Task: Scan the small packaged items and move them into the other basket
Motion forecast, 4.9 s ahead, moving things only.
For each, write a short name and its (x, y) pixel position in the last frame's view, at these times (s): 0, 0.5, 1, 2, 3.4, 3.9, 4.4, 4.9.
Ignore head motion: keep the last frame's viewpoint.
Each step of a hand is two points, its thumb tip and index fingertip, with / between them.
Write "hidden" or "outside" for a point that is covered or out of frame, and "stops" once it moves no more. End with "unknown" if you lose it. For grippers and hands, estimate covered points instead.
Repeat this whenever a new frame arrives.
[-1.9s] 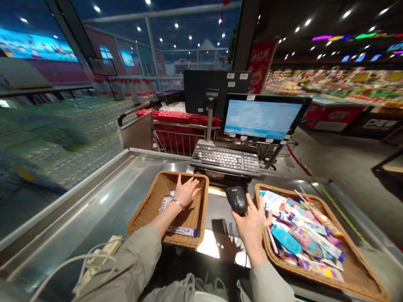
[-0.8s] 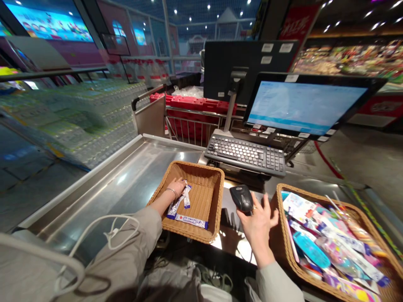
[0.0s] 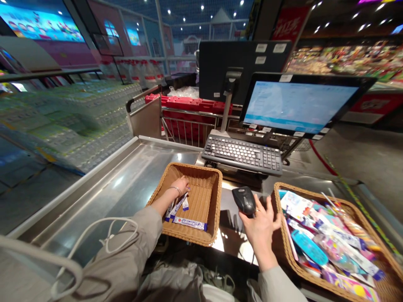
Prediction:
slim white and blue packet: (181, 199) (196, 196) (195, 201) (198, 199) (211, 177) (222, 175) (227, 176) (229, 177)
left hand: (189, 191)/(188, 189) (190, 193)/(190, 190) (188, 203)/(191, 197) (191, 196)/(193, 197) (204, 179)/(207, 175) (214, 178)/(217, 174) (220, 180)/(222, 175) (221, 180)/(224, 175)

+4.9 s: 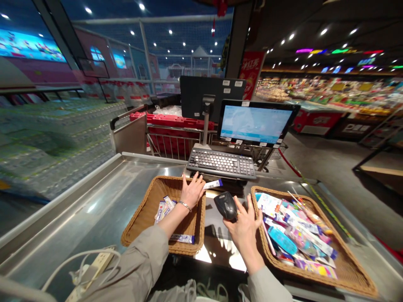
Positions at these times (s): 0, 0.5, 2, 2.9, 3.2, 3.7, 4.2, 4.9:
black handheld barcode scanner: (225, 206) (226, 206) (247, 208) (281, 225) (296, 233) (317, 251) (328, 260) (289, 224)
slim white and blue packet: (212, 185) (213, 184) (232, 185) (264, 195) (272, 198) (292, 205) hidden hidden
left hand: (205, 188)/(207, 184) (206, 188)/(208, 183) (224, 189)/(226, 184) (255, 197)/(257, 192) (263, 200)/(266, 196) (281, 207)/(284, 204) (299, 212)/(305, 205) (262, 201)/(262, 185)
right hand: (229, 215)/(228, 212) (229, 215)/(229, 212) (248, 218)/(249, 212) (281, 233)/(284, 232) (293, 240)/(298, 240) (314, 258)/(318, 261) (324, 266)/(331, 268) (286, 229)/(296, 225)

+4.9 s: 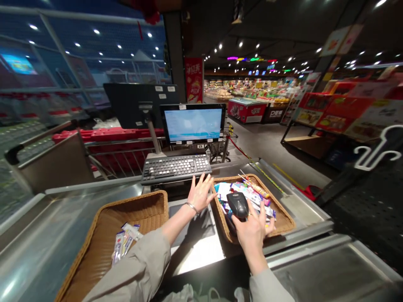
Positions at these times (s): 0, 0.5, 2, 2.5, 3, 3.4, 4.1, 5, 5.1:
black handheld barcode scanner: (238, 206) (208, 201) (190, 210) (190, 211) (190, 213) (189, 211) (185, 209) (182, 211) (182, 211)
slim white and blue packet: (132, 232) (132, 232) (140, 240) (147, 240) (149, 237) (154, 220) (152, 204) (163, 196) (163, 196)
left hand: (216, 194)/(214, 179) (179, 203)/(174, 189) (135, 235)/(137, 237) (140, 238)/(140, 237) (141, 236)/(141, 237) (144, 222)/(149, 215) (141, 209)/(147, 202) (155, 202)/(158, 196) (155, 201)/(159, 195)
right hand: (235, 211)/(243, 204) (208, 209)/(210, 204) (189, 217)/(192, 212) (188, 218)/(192, 212) (189, 219)/(192, 215) (188, 219)/(191, 213) (186, 217)/(188, 211) (185, 219)/(184, 215) (185, 219)/(185, 215)

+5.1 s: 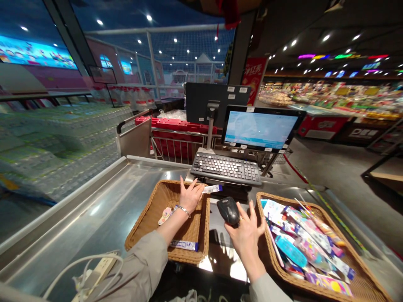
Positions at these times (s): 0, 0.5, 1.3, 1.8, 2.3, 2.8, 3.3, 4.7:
black handheld barcode scanner: (228, 211) (228, 210) (231, 212) (233, 213) (233, 213) (241, 212) (257, 218) (306, 250)
slim white and blue packet: (211, 189) (215, 189) (218, 189) (220, 189) (221, 189) (224, 190) (238, 192) (287, 210)
left hand: (203, 191)/(207, 187) (207, 191)/(211, 186) (210, 191)/(214, 186) (211, 191)/(216, 186) (213, 191)/(217, 186) (216, 192)/(220, 187) (230, 193)/(234, 189) (277, 207)/(284, 206)
right hand: (230, 219)/(229, 215) (231, 219)/(230, 217) (233, 221)/(233, 216) (235, 222)/(233, 217) (237, 222)/(235, 216) (244, 222)/(243, 217) (257, 228)/(259, 223) (307, 260)/(313, 255)

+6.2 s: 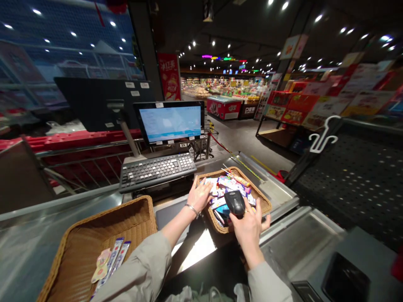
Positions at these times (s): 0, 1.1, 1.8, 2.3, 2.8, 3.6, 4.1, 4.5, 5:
black handheld barcode scanner: (235, 203) (182, 205) (175, 214) (177, 216) (179, 215) (179, 213) (178, 213) (180, 212) (181, 211)
slim white and blue packet: (215, 190) (226, 202) stops
small pink and yellow packet: (101, 265) (101, 265) hidden hidden hidden hidden (131, 242) stops
left hand: (213, 196)/(215, 185) (137, 220)/(127, 204) (105, 254)/(103, 233) (107, 254)/(107, 243) unknown
right hand: (234, 210)/(237, 206) (184, 212)/(186, 206) (175, 221)/(178, 213) (176, 222)/(181, 219) (178, 221)/(183, 219) (178, 220)/(183, 217) (179, 219)/(182, 212) stops

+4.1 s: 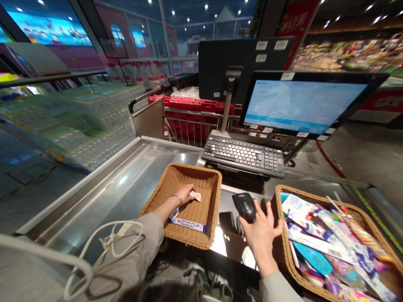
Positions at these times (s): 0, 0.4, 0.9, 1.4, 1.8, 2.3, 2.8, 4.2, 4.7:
small pink and yellow packet: (195, 195) (194, 196) (194, 197) (195, 196) (198, 191) (205, 184) (209, 186) (221, 182) (224, 182)
left hand: (194, 198)/(195, 191) (191, 202)/(193, 191) (191, 199)/(192, 194) (191, 198)/(192, 192) (194, 192)/(196, 186) (203, 185)/(203, 178) (205, 186)/(207, 178) (216, 184)/(217, 176) (219, 184)/(219, 176)

